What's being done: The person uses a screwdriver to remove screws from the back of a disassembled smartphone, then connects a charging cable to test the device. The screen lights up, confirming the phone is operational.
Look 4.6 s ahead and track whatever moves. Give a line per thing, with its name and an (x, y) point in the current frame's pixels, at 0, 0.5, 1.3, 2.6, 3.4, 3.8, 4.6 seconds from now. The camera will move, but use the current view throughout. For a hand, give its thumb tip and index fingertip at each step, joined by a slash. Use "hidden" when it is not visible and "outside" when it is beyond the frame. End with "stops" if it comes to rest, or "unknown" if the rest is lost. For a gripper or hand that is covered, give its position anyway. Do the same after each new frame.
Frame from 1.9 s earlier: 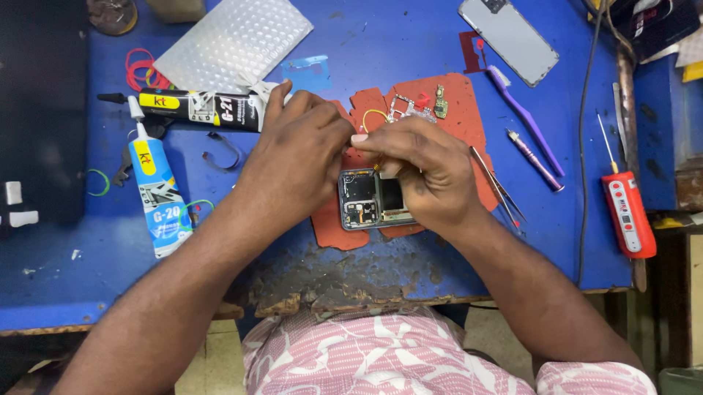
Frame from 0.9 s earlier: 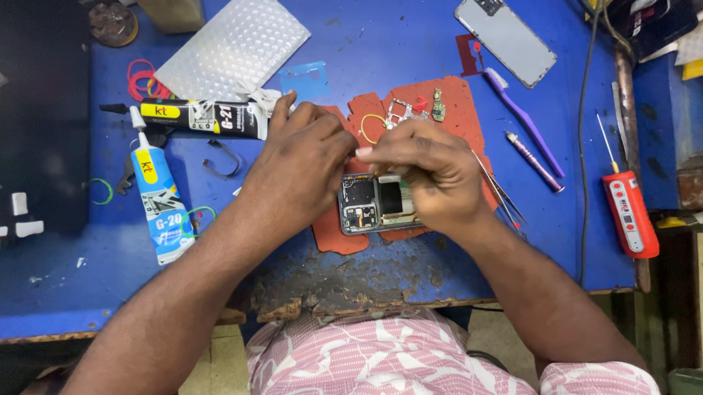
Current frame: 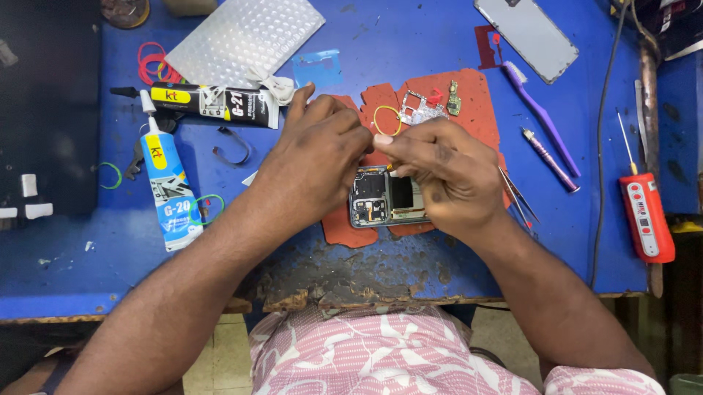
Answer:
yellow precision screwdriver: (392, 166) (406, 154) (377, 165) (373, 162) (376, 161) (378, 161) (380, 156)
left hand: (355, 159)/(363, 146) (351, 152)/(354, 147) (331, 169)/(341, 168) (333, 173)/(348, 167) (335, 176)/(350, 167) (334, 172)/(341, 170) (343, 168)/(352, 162)
right hand: (422, 162)/(384, 139) (421, 157)/(400, 122) (393, 156)/(370, 137) (390, 159)/(356, 139) (385, 159)/(354, 136) (395, 148)/(372, 120) (387, 146)/(372, 119)

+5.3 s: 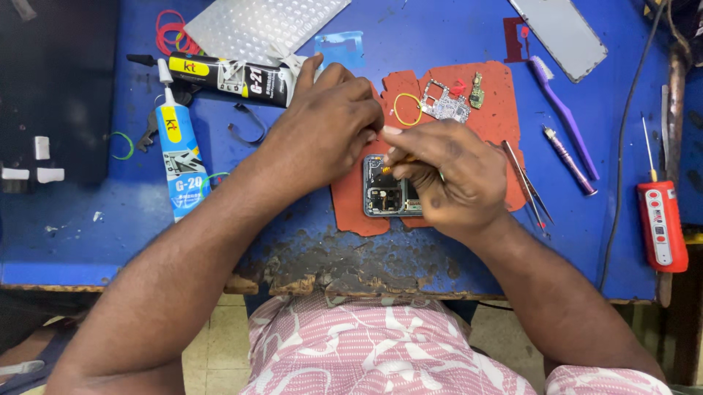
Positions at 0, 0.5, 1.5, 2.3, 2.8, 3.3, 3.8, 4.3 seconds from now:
yellow precision screwdriver: (400, 163) (378, 194) hidden hidden hidden hidden (392, 202) (452, 144)
left hand: (369, 133)/(372, 128) (359, 130)/(372, 119) (360, 135)/(374, 126) (363, 138)/(376, 128) (363, 138)/(375, 130) (363, 141)/(374, 126) (359, 135)/(371, 126) (381, 163)/(386, 153)
right hand: (400, 157)/(392, 131) (388, 184)/(378, 163) (377, 216)/(362, 215) (401, 204)/(360, 207) (405, 210)/(359, 208) (383, 199)/(357, 188) (414, 197)/(373, 172) (445, 143)/(460, 114)

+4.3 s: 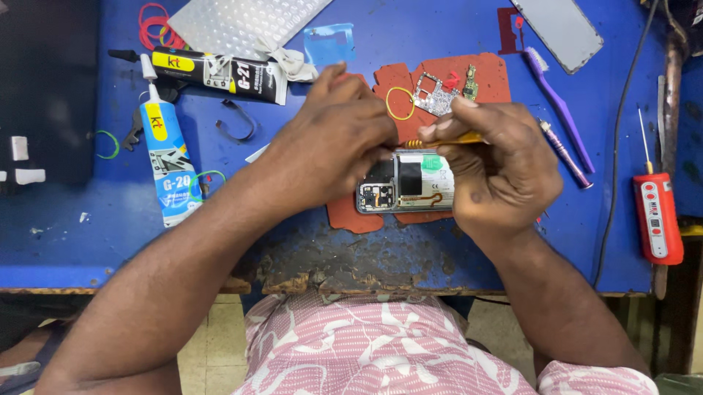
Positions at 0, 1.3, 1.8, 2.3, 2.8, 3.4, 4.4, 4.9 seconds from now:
yellow precision screwdriver: (450, 139) hidden (388, 192) (419, 180) (454, 166) hidden (383, 233) (381, 226)
left hand: (378, 158)/(382, 148) (360, 117)/(372, 109) (352, 112)/(370, 104) (355, 118)/(372, 110) (373, 160)/(389, 145) (350, 113)/(353, 108) (339, 102)/(358, 102) (343, 104)/(361, 101)
right hand: (443, 137)/(458, 108) (412, 188)/(382, 185) (422, 191)/(386, 175) (395, 211)/(380, 180) (455, 161)/(460, 137) (403, 195)/(394, 179) (365, 248)/(347, 248) (402, 212)/(375, 214)

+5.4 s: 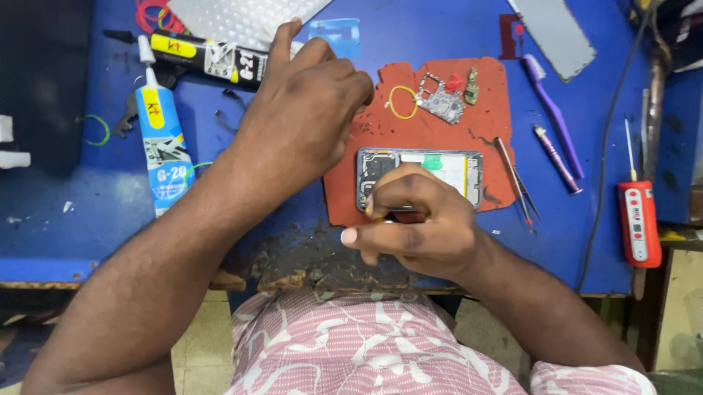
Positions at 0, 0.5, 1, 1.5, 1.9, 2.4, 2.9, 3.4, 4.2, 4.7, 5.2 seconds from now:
blue-framed smartphone with back removed: (420, 179) (420, 179) (420, 179) (420, 179) (420, 179) (420, 179) (420, 179) (420, 179) (413, 191) (424, 145) (263, 200)
yellow precision screwdriver: (379, 216) hidden hidden hidden hidden hidden (480, 136) (547, 92) (537, 188) stops
left hand: (343, 110)/(360, 101) (357, 110)/(364, 98) (362, 112)/(360, 99) (360, 111)/(361, 101) (364, 115)/(364, 104) (365, 120)/(368, 103) (374, 135)/(377, 133) (375, 94)/(360, 86) (316, 243)/(329, 236) outside outside
right hand: (355, 236)/(348, 233) (405, 218)/(353, 205) (388, 211)/(347, 207) (391, 208)/(355, 213) (395, 203)/(357, 198) (416, 197)/(387, 179) (475, 124)/(501, 106) (540, 104)/(550, 68) (446, 219)/(434, 159) (453, 153)/(461, 130) (318, 179)/(303, 168)

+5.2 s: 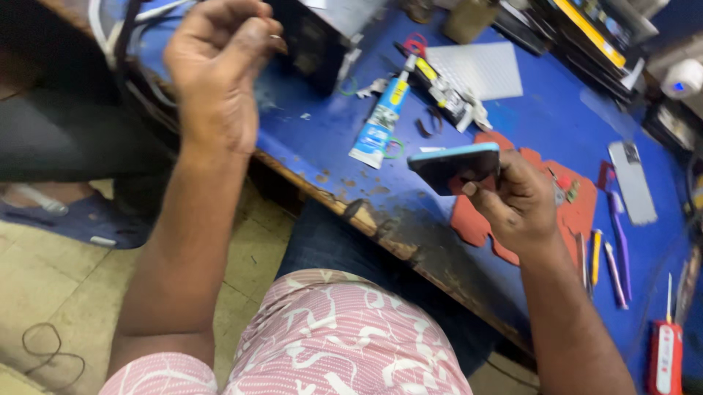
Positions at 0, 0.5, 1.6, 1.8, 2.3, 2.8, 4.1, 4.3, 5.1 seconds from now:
blue-framed smartphone with back removed: (456, 169) (362, 104) (365, 105) (364, 107) (364, 106) (451, 174) (566, 217) (594, 203) (557, 180)
thin copper-colored cable: (275, 42) (263, 27) (279, 27) (280, 31) (270, 23) hidden hidden hidden hidden
small blue SIM tray: hidden hidden hidden hidden hidden hidden (511, 113) (512, 129) (530, 131)
left hand: (260, 23)/(254, 8) (278, 41)/(266, 26) (307, 59)/(305, 48) (309, 60)/(305, 51) (295, 47)/(293, 37) (403, 142)/(414, 130) (529, 107)/(536, 106) (536, 115)/(545, 114) (552, 181)/(536, 117)
right hand: (469, 183)/(473, 168) (380, 126)/(382, 111) (381, 125)/(381, 113) (380, 127)/(381, 116) (385, 129)/(383, 114) (459, 199)/(463, 184) (564, 231)/(560, 213) (581, 224)/(587, 208) (563, 253)/(589, 209)

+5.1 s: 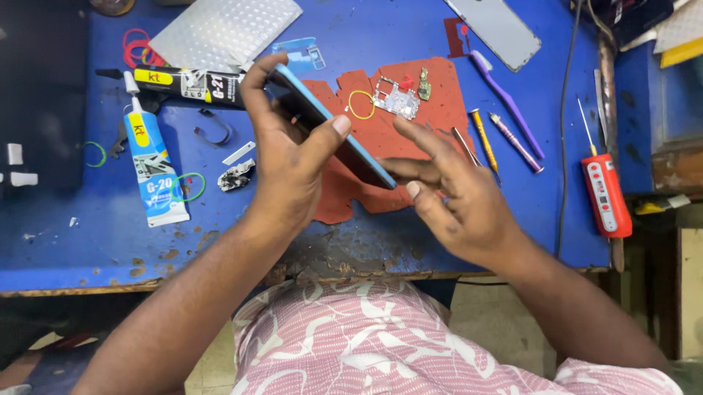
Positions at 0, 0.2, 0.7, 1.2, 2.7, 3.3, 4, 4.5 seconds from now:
blue-framed smartphone with back removed: (332, 126) (338, 134) (336, 135) (333, 135) (345, 149) (377, 171) (385, 173) (383, 167)
left hand: (341, 123)/(280, 57) (349, 130)/(293, 69) (344, 125)/(288, 68) (343, 132)/(287, 73) (387, 167)/(335, 102) (402, 188)/(368, 123) (373, 190)/(403, 144) (376, 186)/(393, 132)
right hand: (411, 185)/(410, 120) (406, 190)/(410, 133) (400, 192)/(417, 135) (393, 190)/(412, 150) (373, 139)/(388, 97) (414, 156)/(404, 139) (423, 183)/(417, 164) (426, 180)/(416, 158)

